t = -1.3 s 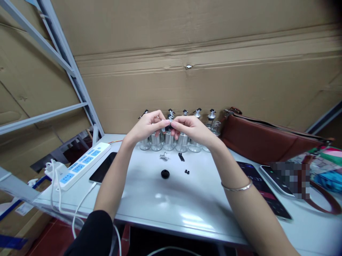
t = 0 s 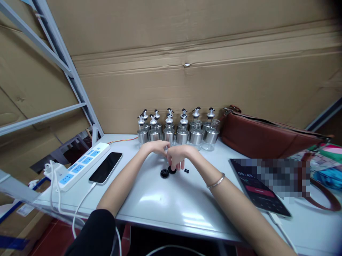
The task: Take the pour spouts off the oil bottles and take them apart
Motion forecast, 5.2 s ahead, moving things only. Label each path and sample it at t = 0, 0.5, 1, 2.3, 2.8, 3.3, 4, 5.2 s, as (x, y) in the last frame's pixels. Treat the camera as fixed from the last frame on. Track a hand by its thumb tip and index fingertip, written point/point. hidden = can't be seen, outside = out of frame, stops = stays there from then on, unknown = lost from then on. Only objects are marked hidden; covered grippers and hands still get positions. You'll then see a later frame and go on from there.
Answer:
glass oil bottle with steel sleeve: (183, 137) (183, 137) (183, 137) (186, 147) (185, 154) (181, 146) (185, 133) (182, 141)
silver pour spout body: (184, 120) (184, 120) (184, 120) (196, 122) (201, 120) (203, 119) (199, 117) (196, 117)
left hand: (165, 158)/(169, 151) (165, 160)/(171, 156) (168, 163)/(170, 157) (199, 151)/(194, 140) (193, 157)/(198, 151) (189, 156)/(190, 147) (177, 124)/(175, 120) (178, 135)/(178, 128)
right hand: (173, 172)/(171, 169) (172, 172)/(169, 172) (187, 118)/(188, 114) (183, 104)/(193, 118) (191, 96)/(201, 114) (198, 94)/(206, 113) (186, 119)/(192, 125) (186, 109)/(187, 122)

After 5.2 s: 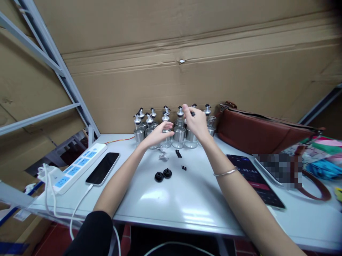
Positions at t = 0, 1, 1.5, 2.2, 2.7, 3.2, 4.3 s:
silver pour spout body: (192, 114) (166, 125) (166, 126) (171, 129) (165, 135) (157, 153) (159, 156)
black round spout stopper: hidden (163, 127) (164, 128) (169, 131) (162, 137) (154, 155) (156, 158)
black spout lever: hidden hidden hidden hidden (177, 127) (185, 149) (186, 155)
left hand: (175, 133)/(174, 126) (171, 129)/(168, 132) (170, 128)/(168, 130) (173, 129)/(170, 130) (169, 137)/(163, 141) (157, 152)/(156, 156) (162, 155)/(164, 143)
right hand: (182, 106)/(183, 119) (165, 119)/(175, 129) (167, 119)/(168, 128) (171, 115)/(174, 128) (174, 119)/(175, 128) (187, 147)/(184, 149) (186, 153)/(186, 155)

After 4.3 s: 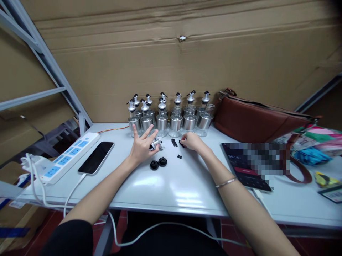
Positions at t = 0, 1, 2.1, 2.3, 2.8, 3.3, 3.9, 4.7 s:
left hand: (157, 143)/(160, 132) (161, 145)/(162, 131) (162, 145)/(161, 142) (163, 146)/(162, 143) (161, 146)/(163, 143) (160, 147)/(163, 146) (161, 145)/(162, 143) (161, 147)/(162, 146)
right hand: (182, 141)/(181, 144) (167, 136)/(164, 139) (163, 141)/(162, 146) (163, 141)/(164, 147) (163, 145)/(164, 149) stops

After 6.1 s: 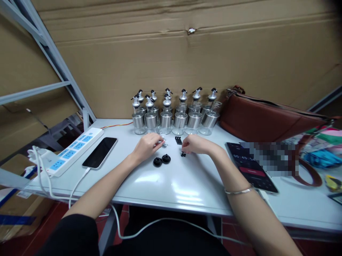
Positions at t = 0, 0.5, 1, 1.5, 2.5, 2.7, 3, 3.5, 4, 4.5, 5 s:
silver pour spout body: (160, 142) (159, 142) (160, 142) (159, 142) (165, 138) (165, 136) (166, 137) (165, 139) stops
left hand: (164, 142)/(162, 143) (164, 142)/(162, 143) (164, 142)/(162, 143) (165, 143)/(162, 144) (168, 144)/(166, 136) (167, 142)/(166, 130) (168, 143)/(169, 133) (168, 144)/(170, 135) stops
right hand: (185, 150)/(185, 154) (182, 154)/(185, 156) (182, 156)/(183, 157) (184, 158)/(184, 158) (170, 139)/(167, 136) (171, 137)/(171, 135) (169, 140)/(169, 135) (168, 138)/(168, 137) (167, 138)/(169, 139) stops

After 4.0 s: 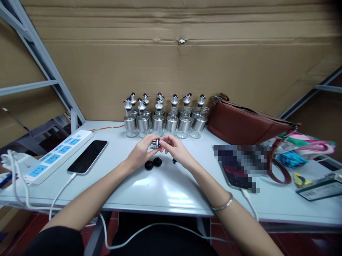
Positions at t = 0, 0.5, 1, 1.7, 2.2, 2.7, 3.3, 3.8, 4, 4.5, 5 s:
left hand: (159, 148)/(160, 139) (159, 149)/(161, 139) (159, 149)/(161, 140) (161, 151)/(164, 139) (162, 151)/(163, 140) (161, 150)/(160, 139) (162, 152)/(162, 138) (161, 149)/(160, 139) (161, 151)/(161, 139) (161, 148)/(160, 140) (153, 152)/(160, 145)
right hand: (158, 141)/(160, 142) (159, 142)/(161, 142) (159, 142)/(161, 142) (162, 143)/(163, 143) (163, 142)/(163, 143) (159, 141)/(161, 142) (160, 140)/(162, 140) (158, 143)/(162, 142) (160, 143)/(162, 143) (158, 143)/(165, 143) (157, 153)/(159, 154)

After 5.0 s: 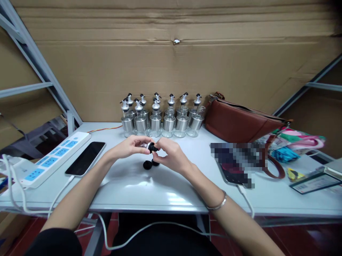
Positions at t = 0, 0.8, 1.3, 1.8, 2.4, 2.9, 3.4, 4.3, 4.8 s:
black round spout stopper: (152, 148) (154, 143) (150, 146) (158, 160) (161, 169) stops
white charging cable: (242, 190) (242, 190) (242, 190) (242, 190) (242, 190) (243, 190) (254, 203) (278, 210) hidden
left hand: (151, 152)/(158, 145) (154, 148)/(155, 140) (149, 147)/(153, 148) (146, 146)/(147, 144) (148, 143)/(149, 136) (206, 156)/(224, 154) (243, 177)/(249, 183) (261, 174)/(249, 146) (251, 173)/(259, 140)
right hand: (155, 153)/(157, 154) (154, 142)/(159, 143) (153, 149)/(150, 152) (159, 161)/(158, 161) (205, 178)/(209, 181) (245, 195)/(247, 197) (254, 207)/(258, 212) (278, 216)/(277, 211) unknown

